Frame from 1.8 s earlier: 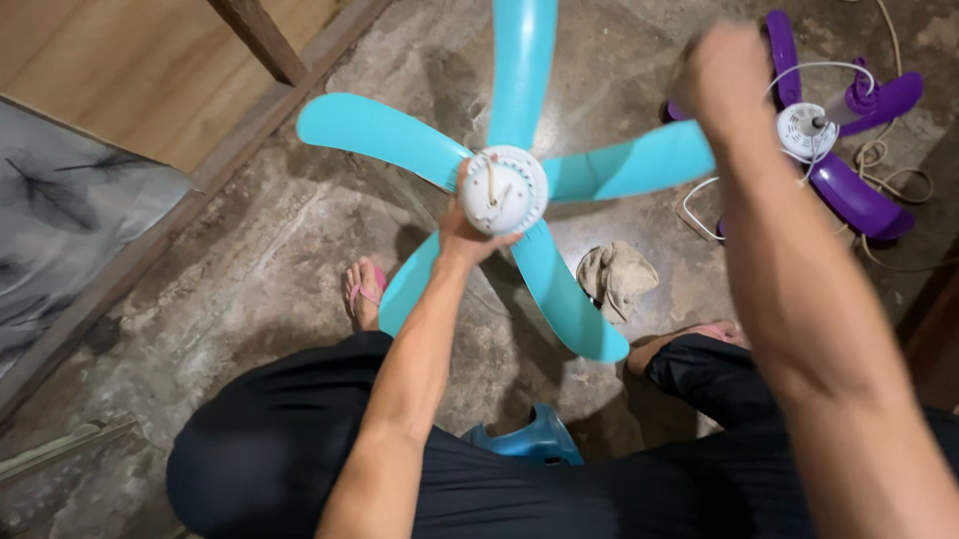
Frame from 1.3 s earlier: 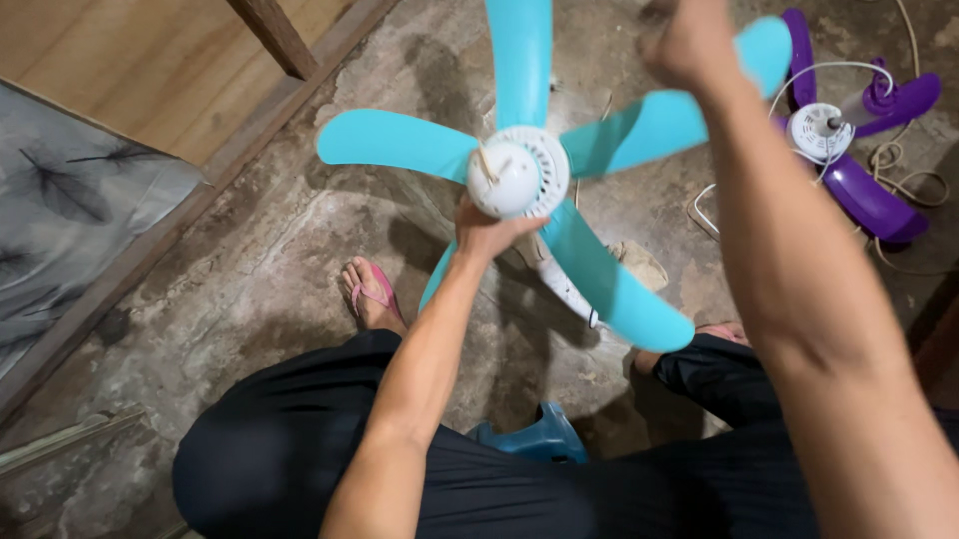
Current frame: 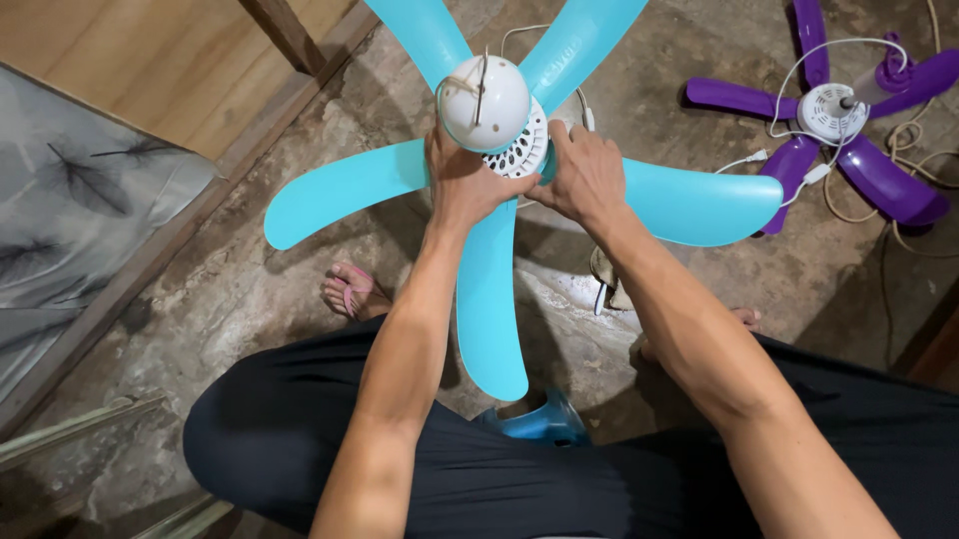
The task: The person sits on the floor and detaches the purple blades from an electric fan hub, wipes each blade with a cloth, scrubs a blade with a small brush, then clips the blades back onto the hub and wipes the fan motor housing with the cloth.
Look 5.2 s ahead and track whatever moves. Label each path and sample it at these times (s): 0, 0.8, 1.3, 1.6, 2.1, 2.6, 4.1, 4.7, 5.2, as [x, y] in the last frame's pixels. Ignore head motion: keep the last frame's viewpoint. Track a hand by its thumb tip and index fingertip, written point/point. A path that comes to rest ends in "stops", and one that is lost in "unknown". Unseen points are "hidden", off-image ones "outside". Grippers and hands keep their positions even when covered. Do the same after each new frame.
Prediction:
white and teal fan motor housing: [498, 123] [455, 110] [430, 107] [463, 118] [487, 108] [475, 113] [518, 125] [510, 126] [499, 129]
teal fan blade: [686, 202] [692, 204] [662, 129] [642, 114] [634, 134] stops
teal fan blade: [489, 304] [462, 295] [461, 264] [494, 251] [531, 242] [606, 265] [715, 221] [713, 221] [726, 221]
teal fan blade: [342, 190] [319, 194] [275, 195] [331, 193] [357, 197] [399, 246] [496, 299] [492, 298] [475, 292]
teal fan blade: [421, 33] [367, 21] [334, 35] [364, 27] [380, 28] [331, 73] [391, 182] [383, 183] [362, 165]
teal fan blade: [584, 42] [543, 34] [480, 40] [530, 40] [529, 38] [486, 30] [468, 35] [459, 35] [462, 46]
left hand: [534, 179]/[497, 110] [496, 169]/[453, 105] [464, 152]/[419, 90] [499, 164]/[451, 100] [523, 145]/[472, 92] [541, 136]/[458, 102] [554, 189]/[514, 125] [549, 187]/[506, 126] [533, 188]/[497, 124]
right hand: [533, 188]/[554, 135] [561, 168]/[594, 113] [661, 160]/[657, 142] [630, 191]/[616, 165] [573, 197]/[579, 162] [508, 192]/[540, 135] [567, 206]/[577, 141] [567, 207]/[566, 134] [581, 213]/[571, 135]

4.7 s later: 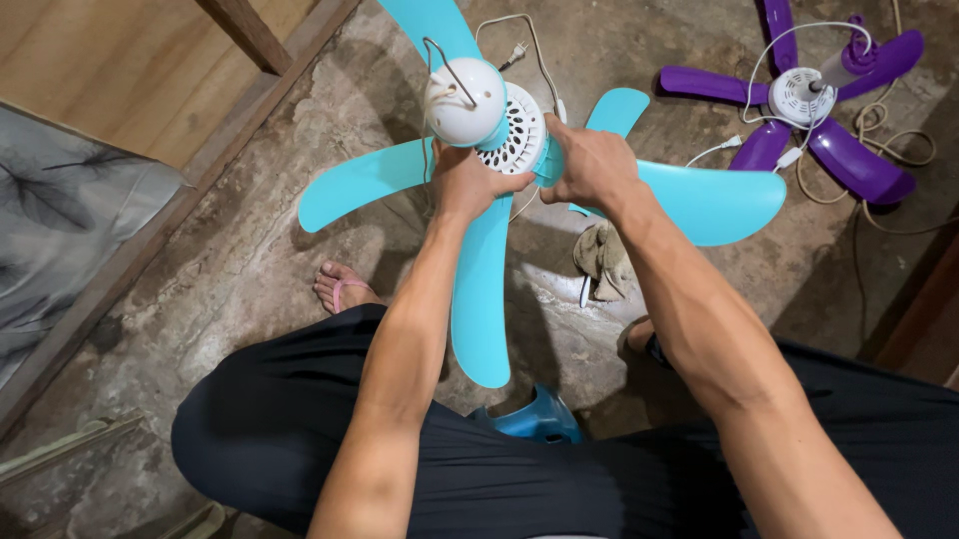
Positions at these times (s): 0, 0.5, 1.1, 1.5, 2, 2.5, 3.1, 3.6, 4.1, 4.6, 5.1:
white and teal fan motor housing: [487, 118] [476, 122] [448, 116] [470, 115] [488, 121] [534, 111] [529, 141] [525, 153] [512, 159] [494, 132] [487, 131]
teal fan blade: [692, 202] [706, 201] [630, 107] [602, 119] [612, 117] stops
teal fan blade: [478, 293] [461, 288] [478, 279] [495, 270] [529, 283] [559, 277] [592, 270] [596, 267] [592, 232] [686, 218] [687, 223]
teal fan blade: [361, 181] [338, 164] [349, 202] [369, 191] [397, 214] [420, 199] [458, 254] [456, 291] [467, 302] [482, 304] [478, 310]
teal fan blade: [430, 27] [434, 38] [371, 32] [399, 27] [409, 49] [442, 21] [379, 90] [379, 124] [363, 160] [351, 190] [349, 197]
left hand: [530, 178]/[483, 118] [514, 179]/[475, 117] [498, 164]/[441, 116] [519, 161]/[465, 116] [543, 163]/[486, 129] [552, 200]/[539, 186] [518, 226]/[495, 120] [516, 217]/[503, 134] [527, 218]/[518, 135] [527, 196]/[504, 127] [524, 190]/[493, 117]
right hand: [549, 198]/[543, 123] [563, 203]/[549, 125] [628, 129]/[627, 110] [595, 175]/[594, 154] [553, 152]/[538, 165] [563, 126]/[555, 110] [557, 140]/[532, 137] [556, 149]/[532, 151] [540, 151]/[529, 126] [528, 199]/[549, 142] [527, 202]/[546, 133]

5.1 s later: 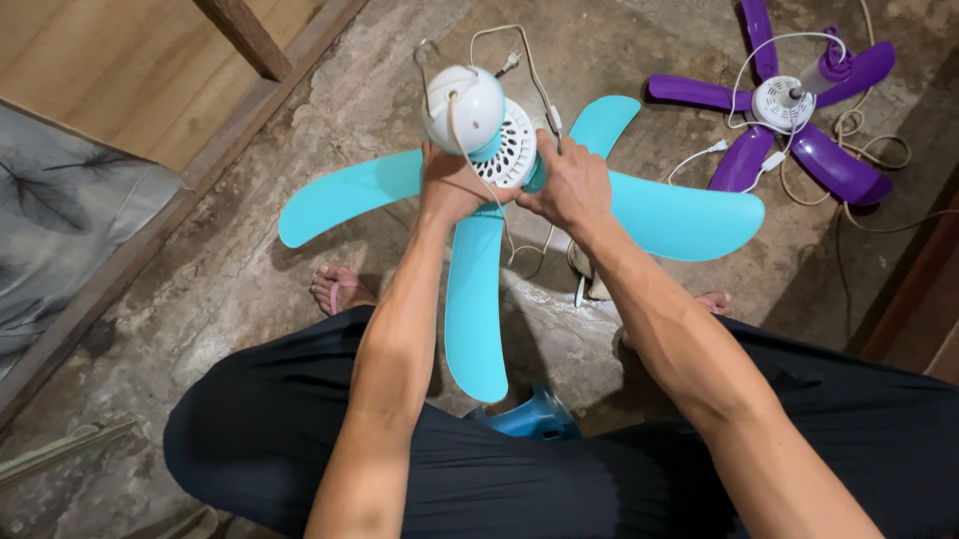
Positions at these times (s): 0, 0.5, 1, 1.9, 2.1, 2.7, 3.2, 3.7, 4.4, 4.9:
white and teal fan motor housing: [482, 129] [480, 130] [469, 128] [434, 124] [442, 128] [463, 128] [465, 129] [467, 122] stops
teal fan blade: [677, 217] [681, 220] [675, 216] [696, 226] [597, 154] [602, 129] [596, 118] stops
teal fan blade: [474, 305] [471, 301] [471, 295] [437, 299] [452, 288] [486, 280] [489, 274] [561, 275] [647, 211] [654, 176]
teal fan blade: [348, 193] [349, 184] [347, 183] [316, 196] [317, 195] [358, 195] [362, 193] [396, 244] [455, 295] [492, 303]
left hand: [519, 187]/[488, 115] [518, 188]/[481, 111] [512, 184]/[480, 117] [469, 187]/[434, 127] [475, 185]/[435, 117] [500, 178]/[463, 125] [501, 177]/[469, 131] [527, 158]/[488, 148] [469, 154]/[429, 119] [478, 147]/[440, 126]
right hand: [522, 200]/[541, 132] [521, 199]/[541, 126] [520, 196]/[533, 120] [552, 202]/[562, 134] [575, 165]/[588, 137] [597, 179]/[584, 155] [589, 209]/[575, 167] [497, 197]/[498, 162] [522, 172]/[537, 101] [514, 187]/[519, 119]

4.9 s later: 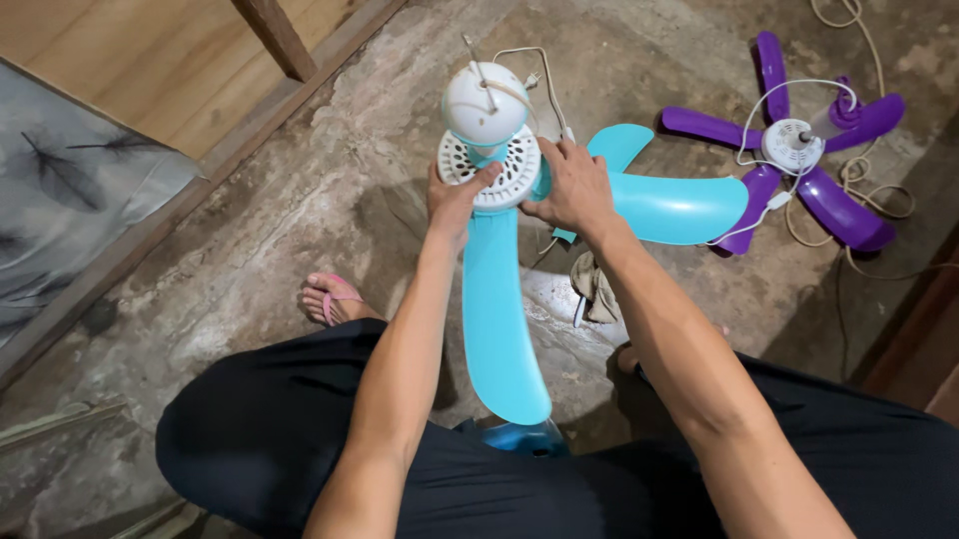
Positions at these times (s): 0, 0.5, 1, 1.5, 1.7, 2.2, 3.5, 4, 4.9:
white and teal fan motor housing: [489, 142] [497, 135] [490, 138] [486, 128] [485, 126] [441, 123] [465, 138] [463, 139] [494, 125]
teal fan blade: [665, 208] [669, 222] [678, 214] [689, 214] [670, 241] [642, 252] [613, 154] [607, 161] [587, 166]
teal fan blade: [498, 319] [479, 315] [479, 319] [471, 315] [463, 311] [452, 303] [494, 306] [493, 308] [642, 259]
left hand: [497, 167]/[461, 143] [503, 163]/[469, 133] [499, 168]/[464, 132] [493, 159]/[465, 127] [490, 156]/[461, 119] [452, 153]/[415, 127] [475, 166]/[434, 150] [475, 167]/[431, 152] [473, 162]/[461, 144]
right hand: [528, 208]/[539, 143] [521, 206]/[540, 141] [528, 206]/[538, 133] [528, 203]/[538, 135] [518, 201]/[537, 128] [540, 198]/[566, 159] [602, 199]/[591, 184] [590, 215]/[586, 196] [518, 223]/[526, 154]

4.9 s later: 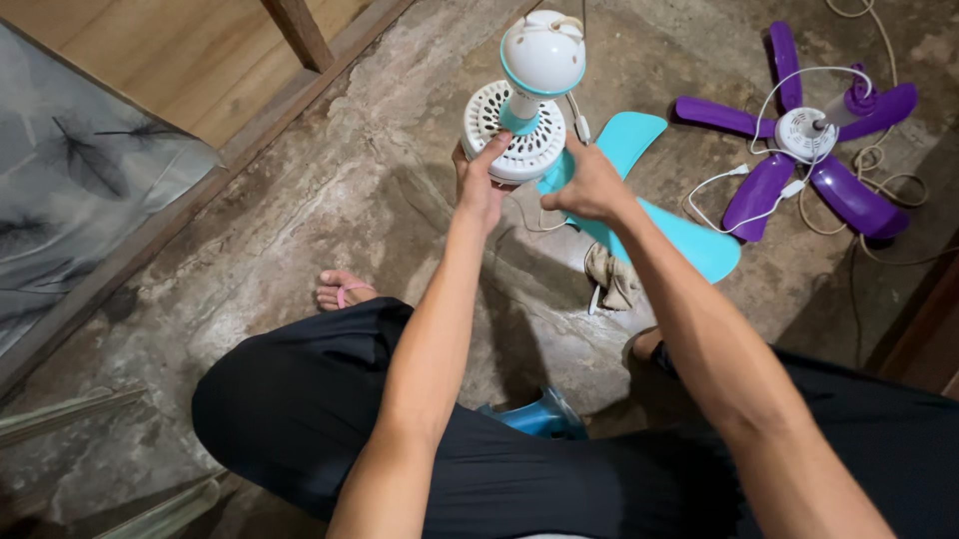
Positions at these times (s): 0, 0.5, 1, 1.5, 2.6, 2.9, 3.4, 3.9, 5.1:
white and teal fan motor housing: [523, 105] [531, 105] [540, 107] [538, 107] [487, 103] [490, 122] [495, 135] [491, 115] [504, 141]
teal fan blade: [671, 240] [672, 233] [697, 238] [711, 229] [646, 199] [659, 120] [645, 110] [643, 127] [643, 127]
left hand: [502, 142]/[489, 125] [518, 144]/[505, 122] [531, 141]/[519, 115] [529, 143]/[517, 120] [481, 137]/[469, 118] [485, 150]/[473, 138] [491, 162]/[479, 150] [476, 144]/[489, 135] [493, 163]/[465, 153]
right hand: [547, 202]/[555, 135] [540, 188]/[571, 142] [548, 189]/[582, 113] [554, 187]/[587, 103] [589, 161]/[631, 123] [667, 134]/[669, 119] [621, 190]/[613, 167] [559, 215]/[576, 176] [631, 263]/[640, 243]

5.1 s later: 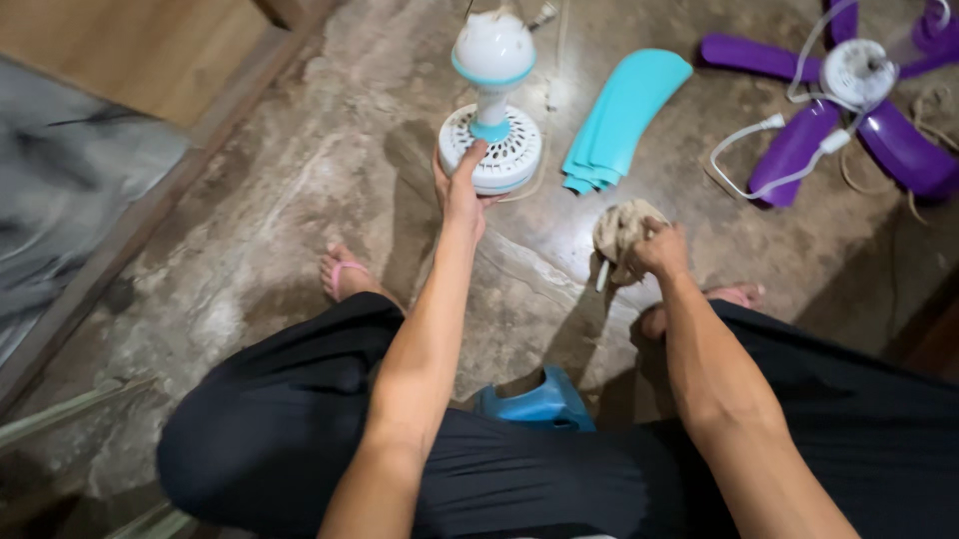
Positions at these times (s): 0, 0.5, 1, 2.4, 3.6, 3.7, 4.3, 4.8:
white and teal fan motor housing: [491, 120] [521, 133] [565, 107] [523, 158] [522, 171] [527, 182] [555, 177] [579, 219]
beige cloth: [626, 237] [641, 214] [602, 165] [607, 172] [595, 180] [610, 202] [630, 143] [620, 190]
left hand: [480, 147]/[450, 135] [506, 159]/[489, 150] [532, 149]/[502, 94] [514, 146]/[546, 135] [504, 149]/[555, 150] [501, 146]/[557, 163] [579, 203]/[559, 172] [590, 240]/[584, 206]
right hand: [637, 241]/[648, 217] [673, 187]/[674, 190] [598, 120]/[597, 108] [633, 108]/[597, 101] [583, 142]/[586, 98] [585, 186]/[577, 132] [657, 137]/[623, 107] [589, 219]/[586, 160]

